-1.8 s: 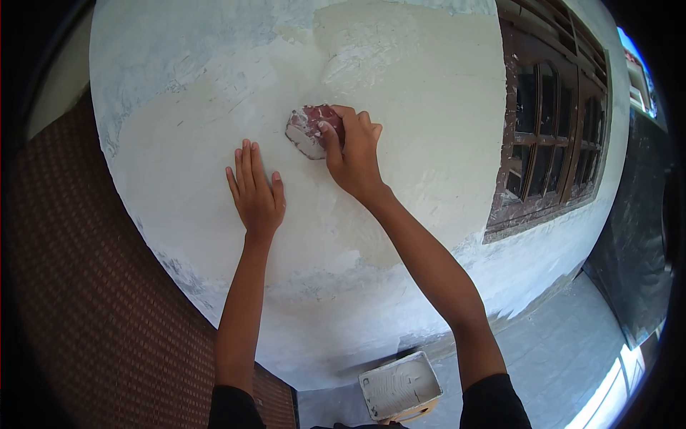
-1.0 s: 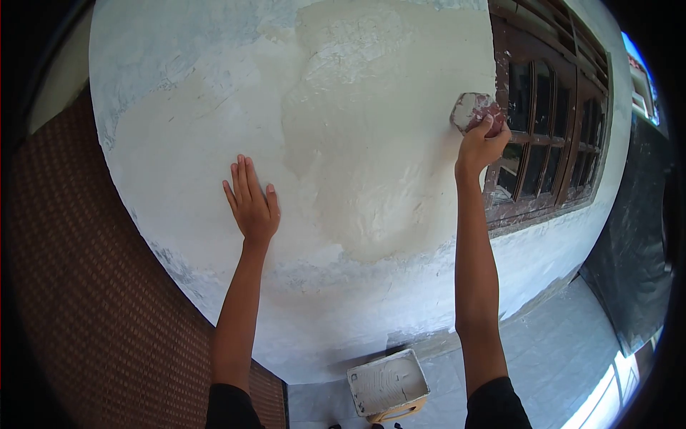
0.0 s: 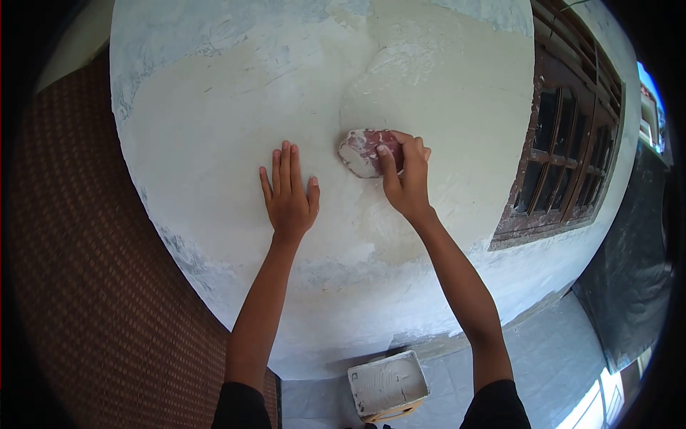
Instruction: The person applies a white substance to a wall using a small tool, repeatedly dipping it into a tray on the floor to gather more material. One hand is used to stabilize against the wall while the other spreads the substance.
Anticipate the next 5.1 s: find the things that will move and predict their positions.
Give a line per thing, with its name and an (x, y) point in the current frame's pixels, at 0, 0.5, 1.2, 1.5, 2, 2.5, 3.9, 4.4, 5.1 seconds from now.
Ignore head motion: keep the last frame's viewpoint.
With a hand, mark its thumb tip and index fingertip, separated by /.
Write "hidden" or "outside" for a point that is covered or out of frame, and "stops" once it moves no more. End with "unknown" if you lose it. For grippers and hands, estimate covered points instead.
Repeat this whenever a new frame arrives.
reddish-brown plaster scraper: (370, 152) (397, 123) (463, 123) (450, 122) (448, 125) (417, 125) (432, 127) (466, 128) (419, 122)
right hand: (383, 150)/(385, 136) (411, 123)/(418, 111) (479, 126)/(480, 123) (464, 124)/(468, 120) (463, 125)/(467, 121) (434, 122)/(440, 114) (448, 125)/(451, 117) (480, 129)/(482, 125) (432, 121)/(437, 111)

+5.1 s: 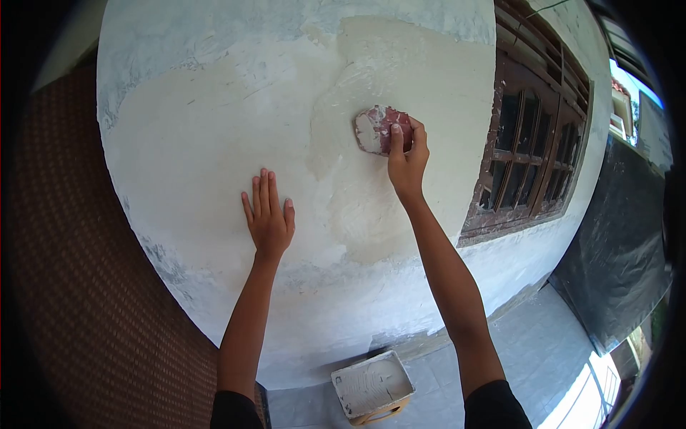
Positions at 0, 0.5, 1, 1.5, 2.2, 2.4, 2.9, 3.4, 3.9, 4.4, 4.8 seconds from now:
reddish-brown plaster scraper: (384, 130) (438, 216) (396, 341) (398, 380) (392, 386) (392, 389) (388, 396) (391, 394) (398, 391) (412, 382) (403, 372)
left hand: (286, 201)/(271, 174) (301, 267)/(288, 242) (327, 377)/(316, 368) (347, 416)/(337, 411) unknown
right hand: (395, 128)/(400, 119) (450, 215)/(447, 213) (404, 336)/(401, 334) (403, 377)/(403, 372) (399, 387)/(396, 382) (400, 389)/(396, 385) (394, 392)/(389, 392) (397, 390)/(387, 390) (402, 387)/(392, 386) (409, 376)/(403, 378) (403, 364)/(397, 366)

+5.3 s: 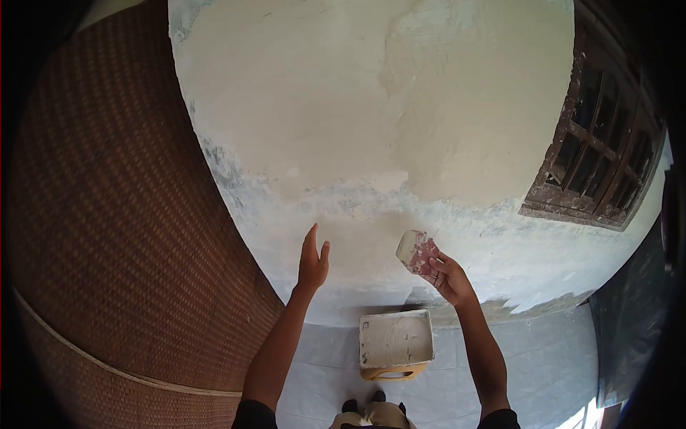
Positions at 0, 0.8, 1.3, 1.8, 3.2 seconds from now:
reddish-brown plaster scraper: (418, 253) (393, 104) (386, 111) (384, 124) (409, 119)
left hand: (327, 243)/(315, 225) (342, 93)/(333, 62) (339, 95)/(334, 67) stops
right hand: (432, 258)/(425, 248) (396, 130)/(397, 104) (384, 135)/(385, 113) (383, 147)/(382, 129) (415, 124)/(419, 112)

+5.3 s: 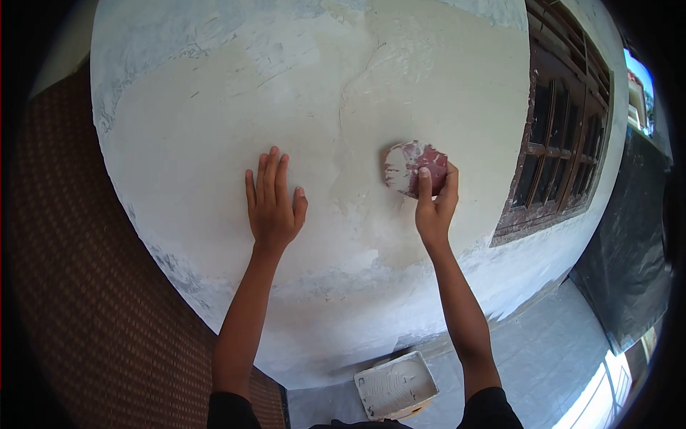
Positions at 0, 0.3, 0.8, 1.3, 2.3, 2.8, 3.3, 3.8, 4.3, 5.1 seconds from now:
reddish-brown plaster scraper: (415, 169) (464, 158) (432, 177) (386, 197) (406, 204) (401, 183) (433, 178) (469, 158) (481, 142) (424, 197)
right hand: (424, 174)/(431, 163) (469, 163)/(476, 159) (438, 183)/(447, 173) (404, 200)/(412, 185) (419, 206)/(429, 192) (398, 193)/(406, 177) (436, 185)/(443, 176) (469, 160)/(474, 156) (484, 145)/(489, 141) (435, 200)/(442, 190)

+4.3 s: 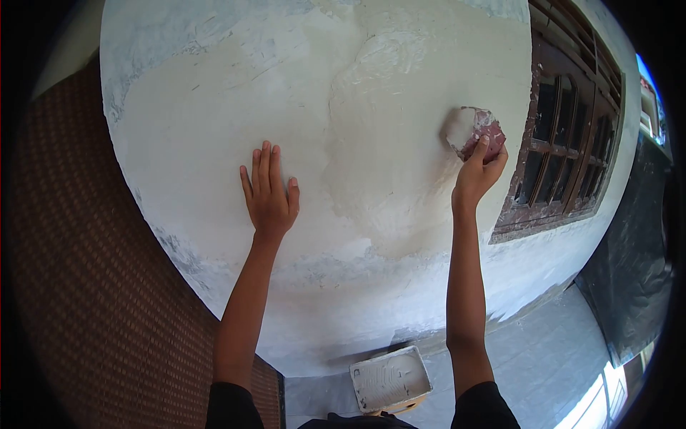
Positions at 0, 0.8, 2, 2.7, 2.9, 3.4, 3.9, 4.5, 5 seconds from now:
reddish-brown plaster scraper: (476, 134) (417, 188) (355, 238) (440, 222) (421, 226) (410, 227) (442, 219) (450, 288) (418, 363)
right hand: (478, 137)/(485, 133) (427, 191)/(435, 182) (379, 233)/(385, 221) (444, 226)/(450, 222) (432, 230)/(438, 223) (425, 230)/(433, 221) (449, 226)/(455, 217) (458, 287)/(457, 283) (424, 359)/(422, 356)

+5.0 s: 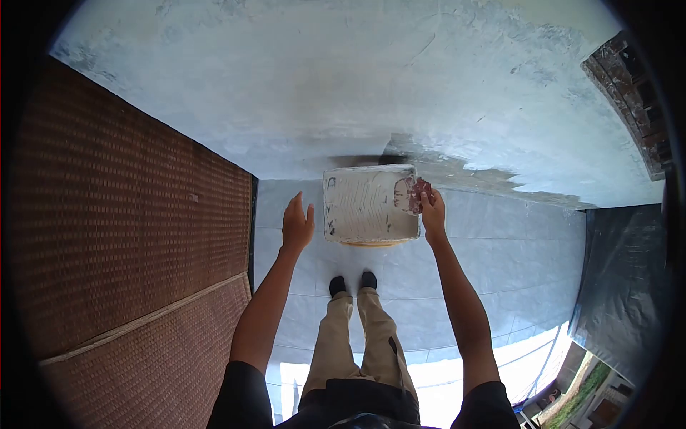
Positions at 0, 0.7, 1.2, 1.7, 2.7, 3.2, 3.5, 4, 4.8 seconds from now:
reddish-brown plaster scraper: (413, 195) (399, 217) (391, 228) (378, 226) (423, 224) (445, 208) (457, 146) hidden hidden
left hand: (312, 205)/(300, 191) (330, 242)/(320, 232) (330, 241)/(322, 232) (327, 244)/(319, 235) (318, 241)/(308, 229) (261, 166)/(245, 146) (188, 108)/(171, 83) unknown
right hand: (422, 192)/(421, 187) (406, 221)/(405, 214) (400, 227)/(394, 222) (382, 225)/(376, 220) (421, 216)/(415, 215) (455, 202)/(444, 189) (480, 145)/(461, 123) unknown

